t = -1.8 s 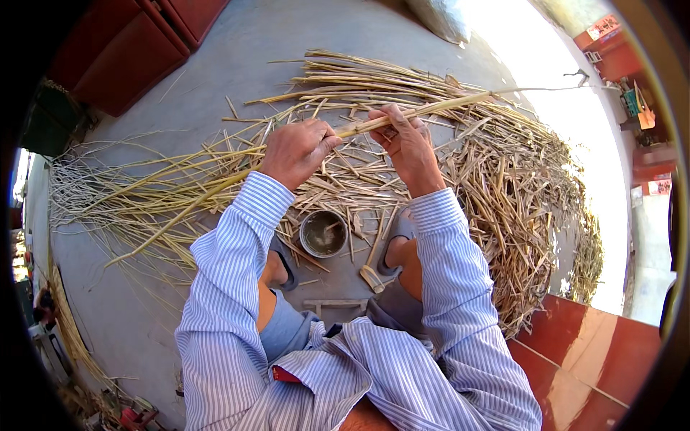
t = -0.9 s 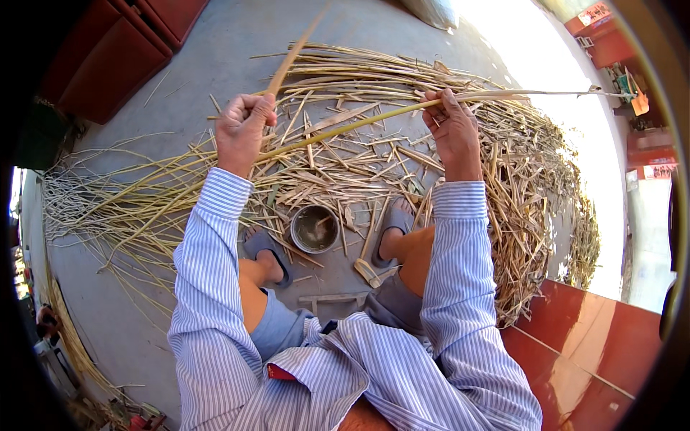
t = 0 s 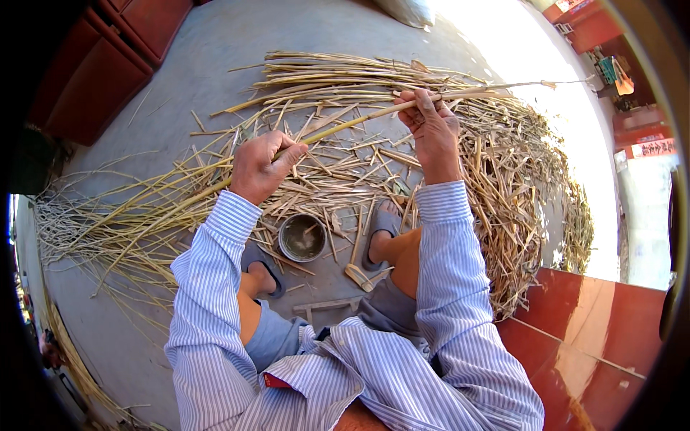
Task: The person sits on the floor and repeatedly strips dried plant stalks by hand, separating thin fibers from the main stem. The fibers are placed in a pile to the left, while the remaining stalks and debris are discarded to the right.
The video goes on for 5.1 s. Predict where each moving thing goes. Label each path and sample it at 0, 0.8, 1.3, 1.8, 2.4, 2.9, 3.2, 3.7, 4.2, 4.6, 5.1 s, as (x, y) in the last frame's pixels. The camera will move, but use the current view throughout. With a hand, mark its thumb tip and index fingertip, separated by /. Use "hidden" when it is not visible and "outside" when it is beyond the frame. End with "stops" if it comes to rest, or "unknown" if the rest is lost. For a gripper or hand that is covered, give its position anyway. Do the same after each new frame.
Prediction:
long dried reed stalk: (345, 126) (336, 126) (351, 132) (361, 122) (355, 124) (339, 127) (350, 122) (350, 100) (358, 127) (357, 124) (358, 136)
left hand: (306, 150)/(293, 151) (295, 149)/(284, 148) (267, 158)/(251, 168) (266, 158)/(247, 163) (252, 176)/(232, 182) (251, 194)/(234, 187) (293, 158)/(285, 153) (292, 131)/(283, 132) (319, 147)/(314, 148) (320, 136)/(314, 139) (329, 158)/(322, 163)
right hand: (425, 91)/(416, 91) (382, 100)/(376, 104) (457, 95)/(445, 89) (459, 97)/(450, 100) (473, 99)/(463, 89) (469, 95)/(462, 84) (446, 88)/(437, 87) (484, 120)/(478, 118) (425, 96)/(416, 95) (426, 96)/(415, 97) (425, 107)/(416, 104)

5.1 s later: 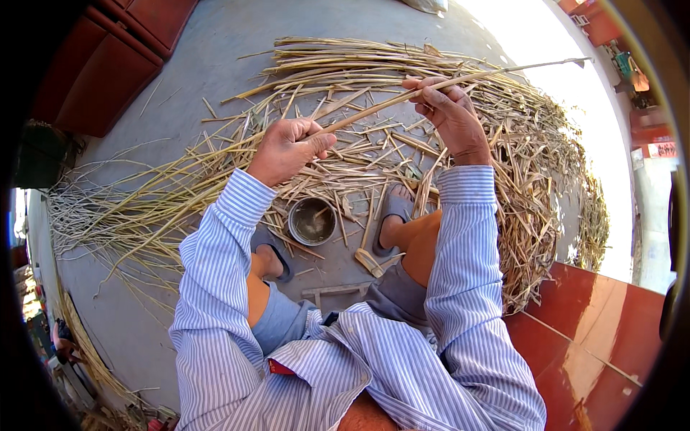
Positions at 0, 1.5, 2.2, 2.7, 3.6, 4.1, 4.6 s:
long dried reed stalk: (361, 115) (348, 96) (333, 72) (350, 106) (335, 105) (336, 116) (332, 127)
left hand: (332, 138)/(326, 144) (275, 130)/(265, 134) (276, 109)/(269, 116) (285, 139)/(274, 144) (277, 143)/(270, 146) (288, 149)/(279, 154) (271, 166)/(258, 168)
right hand: (431, 85)/(421, 83) (440, 68)/(429, 71) (419, 72)/(413, 75) (435, 69)/(426, 73) (440, 73)/(431, 78) (422, 72)/(412, 70) (523, 115)/(512, 115)

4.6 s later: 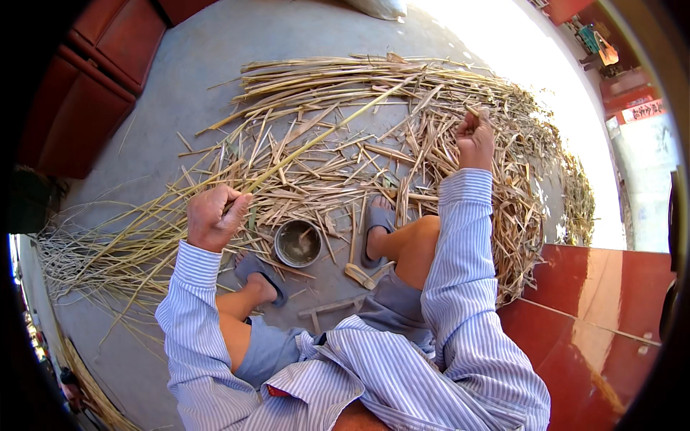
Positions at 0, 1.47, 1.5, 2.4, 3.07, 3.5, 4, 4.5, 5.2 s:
long dried reed stalk: (302, 152) (153, 234) (154, 238) hidden hidden hidden hidden hidden hidden
long dried reed stalk: hidden hidden hidden (325, 109) (309, 108) (310, 130) (324, 88) (336, 128) (306, 114)
left hand: (248, 197)/(236, 200) (235, 185)/(232, 186) (231, 189)/(229, 194) (233, 245)/(222, 225) (241, 219)/(234, 198) (229, 216)/(221, 197) (268, 174)/(262, 153) (296, 140)/(283, 139) (282, 124)/(270, 122)
right hand: (488, 109)/(477, 111) (215, 191)/(218, 196) (209, 197)/(213, 201) (356, 177)/(349, 171) (337, 122)/(335, 113) (354, 123)/(353, 119) (386, 84)/(377, 78) (391, 117)/(397, 102) (334, 102)/(328, 109)

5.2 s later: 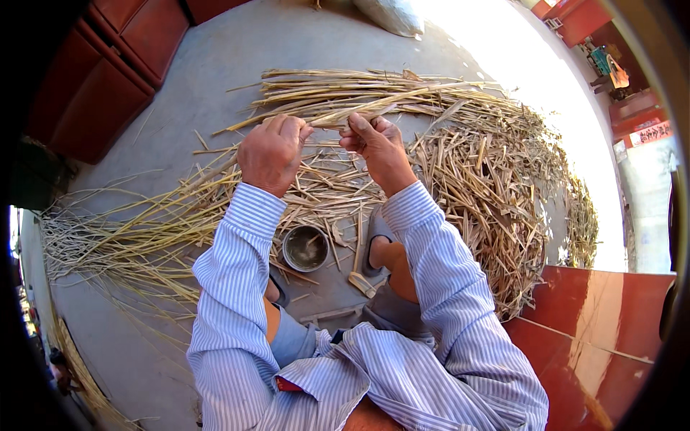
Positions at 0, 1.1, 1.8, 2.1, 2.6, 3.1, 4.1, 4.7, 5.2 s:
long dried reed stalk: (334, 122) (353, 114) (322, 117) (303, 104) (308, 128) (299, 131) (294, 135) (300, 124) (310, 123)
left hand: (308, 128)/(297, 125) (243, 158)/(230, 158) (292, 136)/(284, 142) (259, 141)/(255, 150) (255, 170)/(247, 169) (293, 141)/(281, 142) (281, 150)/(271, 151) (258, 155)/(246, 158) (261, 151)/(252, 152)
right hand: (357, 113)/(351, 119) (425, 93)/(416, 97) (319, 119)/(311, 118) (392, 94)/(380, 95) (380, 91)/(367, 88) (319, 117)/(312, 124) (355, 99)/(348, 106) (393, 93)/(383, 96) (414, 89)/(406, 88)

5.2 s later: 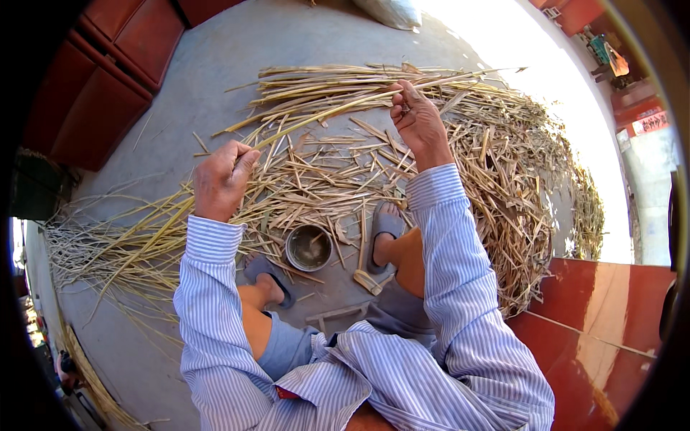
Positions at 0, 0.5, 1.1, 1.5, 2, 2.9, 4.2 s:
long dried reed stalk: (302, 124) (311, 143) (315, 154) (306, 147) (311, 148) (313, 159) (304, 157)
left hand: (256, 154)/(247, 156) (303, 159)/(291, 163) (310, 165)/(294, 170) (306, 156)/(289, 161) (310, 160)/(294, 165) (310, 168)/(294, 174) (278, 184)/(262, 191)
right hand: (411, 83)/(403, 82) (362, 95)/(363, 108) (357, 110)/(364, 118) (380, 96)/(390, 89) (359, 116)/(365, 115) (342, 122)/(352, 126) (462, 92)/(462, 89)

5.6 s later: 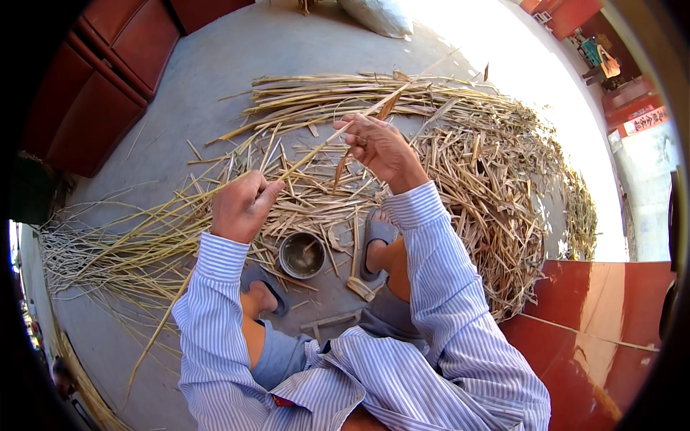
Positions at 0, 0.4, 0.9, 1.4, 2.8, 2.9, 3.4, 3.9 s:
long dried reed stalk: (293, 169) (291, 158) (279, 148) (284, 166) (284, 164) (288, 162) (299, 155) (293, 140)
left hand: (280, 187)/(263, 195) (275, 180)/(258, 185) (271, 169)/(259, 171) (256, 199)/(248, 197) (259, 188)/(253, 187) (264, 186)/(259, 185) (253, 188)/(249, 187) (220, 194)/(216, 198)
right hand: (358, 112)/(347, 118) (348, 104)/(344, 115) (429, 94)/(418, 95) (358, 104)/(348, 104) (451, 95)/(439, 93) (419, 88)/(407, 83) (438, 88)/(431, 94) (466, 97)/(459, 95)

